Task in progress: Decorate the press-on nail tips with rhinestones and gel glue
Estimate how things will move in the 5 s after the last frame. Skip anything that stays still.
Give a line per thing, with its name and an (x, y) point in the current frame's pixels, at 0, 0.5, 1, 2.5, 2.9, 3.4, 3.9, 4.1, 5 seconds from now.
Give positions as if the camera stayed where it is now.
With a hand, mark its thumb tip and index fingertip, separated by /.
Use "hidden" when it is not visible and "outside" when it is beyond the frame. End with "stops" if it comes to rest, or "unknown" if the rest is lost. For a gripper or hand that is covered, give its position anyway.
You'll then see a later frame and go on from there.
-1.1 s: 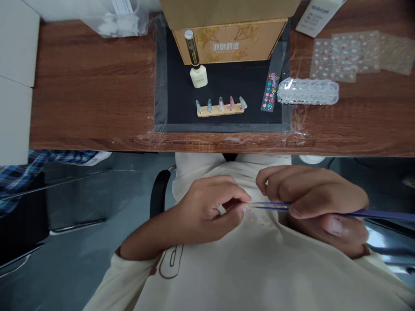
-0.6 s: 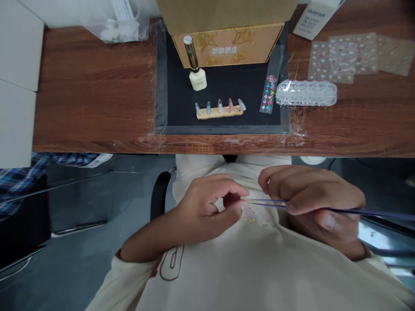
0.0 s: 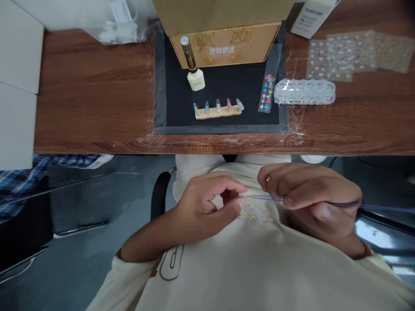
purple tweezers: (329, 203) (332, 201) (328, 193) (337, 188) (340, 188) (342, 189) (336, 189) (336, 188) (330, 189)
clear sheet of colorful rhinestone stickers: (255, 211) (257, 210) (254, 214) (259, 216) (260, 217) (262, 219) (261, 219) (260, 218) (258, 216)
left hand: (241, 200)/(247, 199) (241, 198)/(249, 185) (243, 198)/(248, 180) (246, 195)/(248, 182) (246, 195)/(248, 182) (249, 198)/(250, 184) stops
right hand: (324, 221)/(286, 221) (324, 213)/(289, 215) (324, 207)/(289, 209) (326, 201)/(289, 201) (332, 200)/(295, 198) (329, 202)/(295, 202) (325, 200)/(291, 201) (324, 200)/(291, 202) (319, 197)/(287, 203)

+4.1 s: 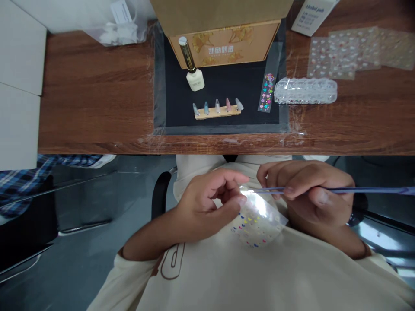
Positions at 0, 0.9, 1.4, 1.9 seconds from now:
purple tweezers: (334, 190) (328, 190) (330, 188) (349, 179)
right hand: (322, 202)/(288, 203) (317, 199)/(285, 205) (321, 196)/(286, 202) (341, 187)/(305, 197)

